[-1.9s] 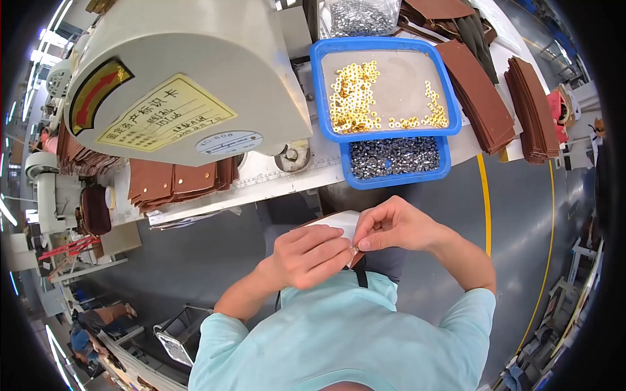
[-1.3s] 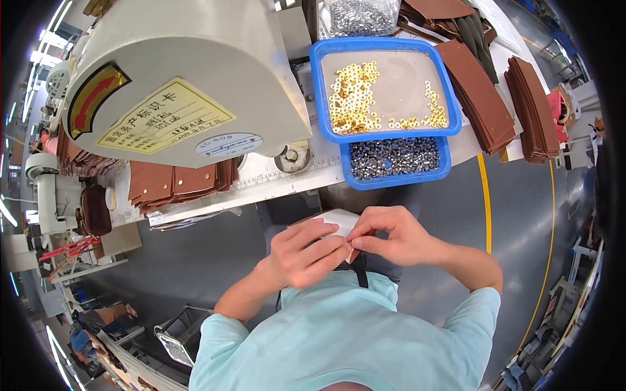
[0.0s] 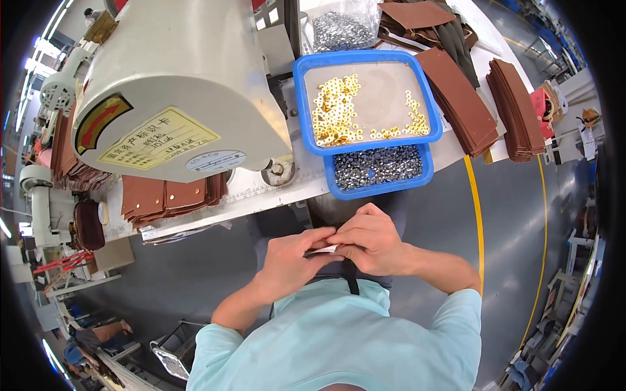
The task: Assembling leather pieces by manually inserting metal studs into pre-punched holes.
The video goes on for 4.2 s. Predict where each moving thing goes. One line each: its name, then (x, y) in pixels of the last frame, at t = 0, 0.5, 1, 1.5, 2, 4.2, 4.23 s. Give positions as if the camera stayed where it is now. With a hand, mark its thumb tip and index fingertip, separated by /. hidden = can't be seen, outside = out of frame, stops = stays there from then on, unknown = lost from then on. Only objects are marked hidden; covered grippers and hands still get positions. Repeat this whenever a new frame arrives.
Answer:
brown leather piece: (325, 250) (327, 257) (324, 269) (325, 241) (348, 219) (354, 241) (354, 241)
left hand: (339, 256)/(333, 224) (338, 272)/(337, 233) (345, 291)/(331, 266) (280, 240)/(282, 239) (293, 250)/(288, 250) (342, 240)/(333, 231) (342, 243)/(335, 235)
right hand: (340, 248)/(333, 244) (333, 262)/(336, 254) (332, 279)/(339, 270) (367, 250)/(360, 233) (399, 196)/(398, 187) (390, 174)/(386, 163) (391, 173)/(387, 163)

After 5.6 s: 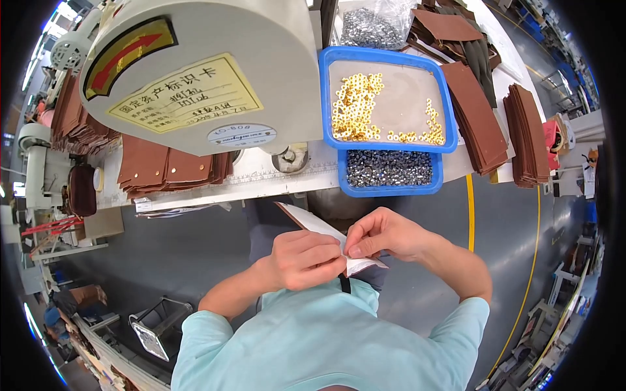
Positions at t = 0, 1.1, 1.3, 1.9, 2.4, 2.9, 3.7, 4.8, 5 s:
brown leather piece: (328, 235) (340, 241) (341, 243) (344, 236) (327, 222) (322, 221) (324, 237) (345, 232) (342, 229)
left hand: (336, 263)/(339, 259) (343, 256)/(348, 227) (349, 259)/(356, 214) (328, 236)/(326, 218) (317, 217)/(312, 192) (308, 222)/(317, 196) (327, 231)/(330, 212) (330, 246)/(333, 245) (336, 249)/(340, 245)
right hand: (350, 253)/(344, 252) (345, 247)/(352, 239) (349, 249)/(352, 241) (383, 143)/(384, 133) (380, 120)/(381, 120) (368, 153)/(367, 146) (340, 220)/(343, 206) (371, 202)/(367, 198) (352, 238)/(345, 233)

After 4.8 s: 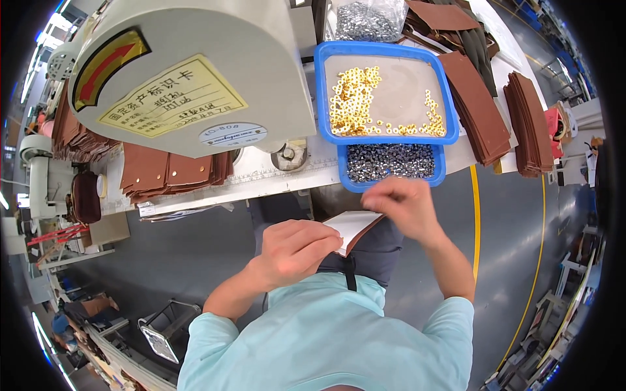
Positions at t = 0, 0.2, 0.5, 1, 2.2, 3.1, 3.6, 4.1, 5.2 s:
brown leather piece: (347, 229) (346, 225) (351, 244) (347, 233) (336, 250) (216, 207) (183, 135) (174, 163) (174, 163)
brown leather piece: (477, 102) (477, 102) (477, 102) (477, 102) (477, 102) (477, 102) (477, 102) (470, 102) (450, 115)
left hand: (332, 244)/(335, 242) (339, 246)/(343, 242) (341, 246)/(342, 240) (337, 246)/(339, 241) (341, 262)/(342, 240) (188, 239)/(200, 201) (177, 140)/(170, 116) (219, 181)/(210, 172) (349, 217)/(349, 192)
right hand: (373, 197)/(369, 193) (355, 234)/(347, 230) (356, 239)/(345, 234) (358, 244)/(345, 238) (343, 250)/(353, 250) (289, 231)/(283, 224) (335, 238)/(328, 219) (470, 130)/(490, 102) (451, 145)/(454, 142)

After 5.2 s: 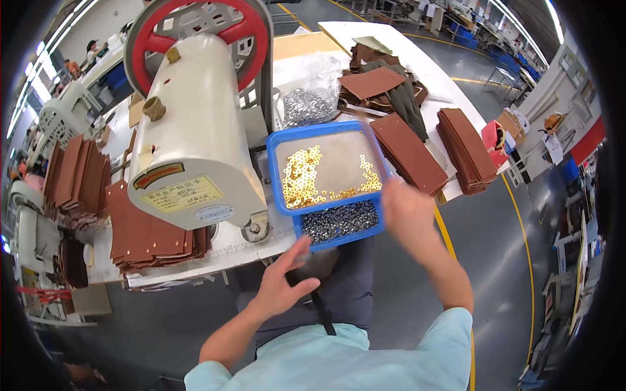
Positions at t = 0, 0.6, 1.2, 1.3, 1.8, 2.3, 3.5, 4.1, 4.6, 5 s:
brown leather piece: (379, 171) (302, 278) (294, 274) (296, 270) (300, 275) (298, 274) (316, 280) (308, 280) (310, 284) (314, 282)
left hand: (311, 270)/(308, 251) (301, 263)/(297, 251) (285, 252)/(285, 241) (290, 249)/(292, 242) (297, 253)/(299, 247) (293, 254)/(296, 239) (315, 287)/(313, 280) (317, 292)/(313, 287) stops
right hand: (386, 194)/(389, 191) (326, 162)/(318, 150) (334, 168)/(334, 167) (339, 170)/(339, 169) (331, 180)/(328, 174) (309, 247)/(304, 242) (325, 231)/(324, 226) (327, 281)/(322, 279) (326, 285)/(322, 283) (324, 298)/(322, 283)

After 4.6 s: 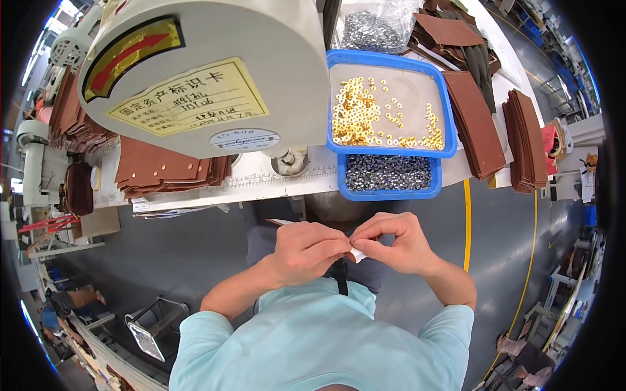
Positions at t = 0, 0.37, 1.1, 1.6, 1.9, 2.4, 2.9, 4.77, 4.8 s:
brown leather piece: (348, 249) (353, 248) (348, 244) (345, 231) (336, 235) (336, 228) (336, 233) (348, 226) (347, 226)
left hand: (346, 252)/(347, 246) (345, 250)/(348, 244) (358, 260)/(354, 237) (342, 237)/(345, 213) (325, 232)/(334, 210) (323, 216)/(330, 198) (336, 216)/(344, 203) (332, 250)/(337, 245) (332, 250)/(337, 245)
right hand: (360, 246)/(355, 243) (354, 261)/(356, 243) (355, 242)/(358, 236) (386, 163)/(391, 149) (397, 126)/(398, 124) (408, 116)/(413, 113) (354, 208)/(354, 201) (383, 181)/(381, 177) (379, 189)/(377, 186)

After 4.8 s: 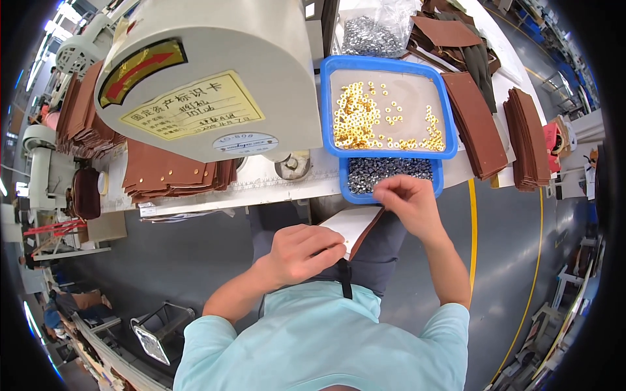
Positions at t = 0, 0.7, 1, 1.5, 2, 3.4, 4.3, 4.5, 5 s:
brown leather piece: (349, 228) (336, 233) (335, 229) (345, 248) (340, 246) (356, 234) (343, 224) (339, 230) (345, 230)
left hand: (335, 251)/(339, 247) (339, 255)/(340, 254) (338, 250)/(338, 249) (339, 248)/(342, 246) (346, 258)/(348, 230) (310, 251)/(317, 236) (328, 216)/(331, 196) (331, 214)/(332, 194) (343, 227)/(346, 208)
right hand: (381, 192)/(379, 188) (353, 245)/(349, 244) (351, 241)/(346, 241) (348, 262)/(347, 239) (347, 250)/(350, 241) (383, 201)/(384, 189) (402, 126)/(401, 120) (361, 205)/(359, 198) (353, 219)/(353, 212)

